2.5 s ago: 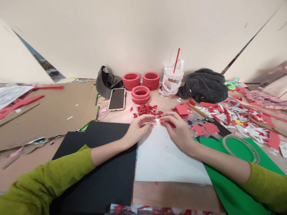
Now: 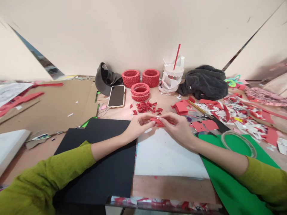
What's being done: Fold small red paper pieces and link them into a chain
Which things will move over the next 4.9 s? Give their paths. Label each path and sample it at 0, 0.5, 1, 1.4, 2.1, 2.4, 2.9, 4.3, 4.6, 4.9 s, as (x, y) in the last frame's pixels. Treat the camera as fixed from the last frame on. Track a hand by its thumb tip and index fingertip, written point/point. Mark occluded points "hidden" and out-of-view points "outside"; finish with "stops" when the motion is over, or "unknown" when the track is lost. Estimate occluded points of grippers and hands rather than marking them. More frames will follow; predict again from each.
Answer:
left hand: (156, 124)/(158, 119) (156, 122)/(158, 120) (158, 125)/(160, 126) (158, 126)/(159, 126) (157, 125)/(156, 123) (157, 125)/(157, 123) (156, 124)/(158, 121) (157, 125)/(158, 126) (157, 123)/(157, 125) (156, 121)/(158, 123)

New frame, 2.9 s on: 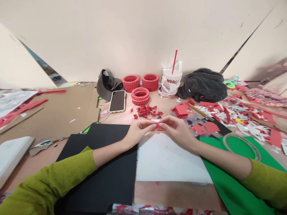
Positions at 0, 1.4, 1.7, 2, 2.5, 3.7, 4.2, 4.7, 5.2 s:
left hand: (156, 127)/(158, 124) (158, 127)/(159, 129) (158, 126)/(158, 127) (157, 124)/(158, 126) (157, 126)/(159, 128) (157, 125)/(158, 126) (159, 128)/(157, 130) (160, 131)/(159, 133) (160, 130)/(158, 133)

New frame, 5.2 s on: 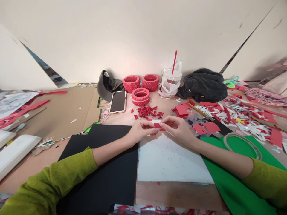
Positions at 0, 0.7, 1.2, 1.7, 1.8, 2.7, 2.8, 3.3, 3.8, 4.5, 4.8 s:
left hand: (160, 130)/(159, 133) (158, 125)/(159, 122) (157, 125)/(155, 123) (157, 126)/(156, 125) (157, 124)/(156, 122) (160, 130)/(159, 126) (159, 128)/(158, 125) (158, 127)/(157, 125) (157, 126)/(155, 120) (158, 128)/(157, 124) (159, 128)/(157, 124)

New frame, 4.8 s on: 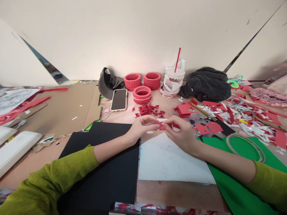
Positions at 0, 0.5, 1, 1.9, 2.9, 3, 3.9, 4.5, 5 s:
left hand: (161, 127)/(159, 123) (161, 127)/(159, 123) (158, 124)/(161, 120) (158, 121)/(159, 120) (159, 123)/(160, 121) (158, 123)/(159, 120) (162, 131)/(162, 121) (160, 128)/(162, 125) (159, 125)/(160, 124)
right hand: (164, 124)/(165, 128) (165, 126)/(163, 127) (165, 129)/(160, 128) (164, 125)/(161, 126) (164, 129)/(159, 129) (163, 130)/(158, 128) (163, 125)/(161, 126) (163, 125)/(163, 126) (165, 124)/(162, 124)

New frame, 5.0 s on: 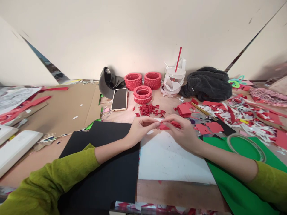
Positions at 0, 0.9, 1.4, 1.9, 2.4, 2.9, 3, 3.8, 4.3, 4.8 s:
left hand: (160, 125)/(160, 123) (160, 127)/(162, 119) (158, 125)/(159, 120) (157, 119)/(162, 121) (160, 123)/(161, 123) stops

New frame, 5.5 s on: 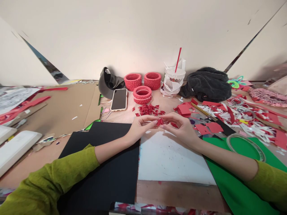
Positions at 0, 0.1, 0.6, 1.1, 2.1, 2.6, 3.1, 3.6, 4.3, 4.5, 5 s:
small red paper piece: (160, 122) (159, 122) (159, 125) (156, 127) (158, 128) (159, 128) (161, 121) (159, 120) (160, 124) stops
left hand: (158, 123)/(160, 120) (158, 123)/(160, 120) (160, 125)/(162, 126) (160, 123)/(161, 125) (161, 124)/(160, 129) (161, 128)/(162, 128) (160, 123)/(160, 123) (159, 124)/(159, 124) (162, 129)/(161, 129) (162, 129)/(162, 131) (163, 131)/(161, 132)
right hand: (162, 126)/(160, 118) (163, 123)/(160, 118) (163, 124)/(160, 120) (164, 124)/(162, 126) (162, 124)/(162, 128) (163, 124)/(162, 126) (165, 127)/(160, 128) (165, 123)/(164, 124) (163, 123)/(164, 125) stops

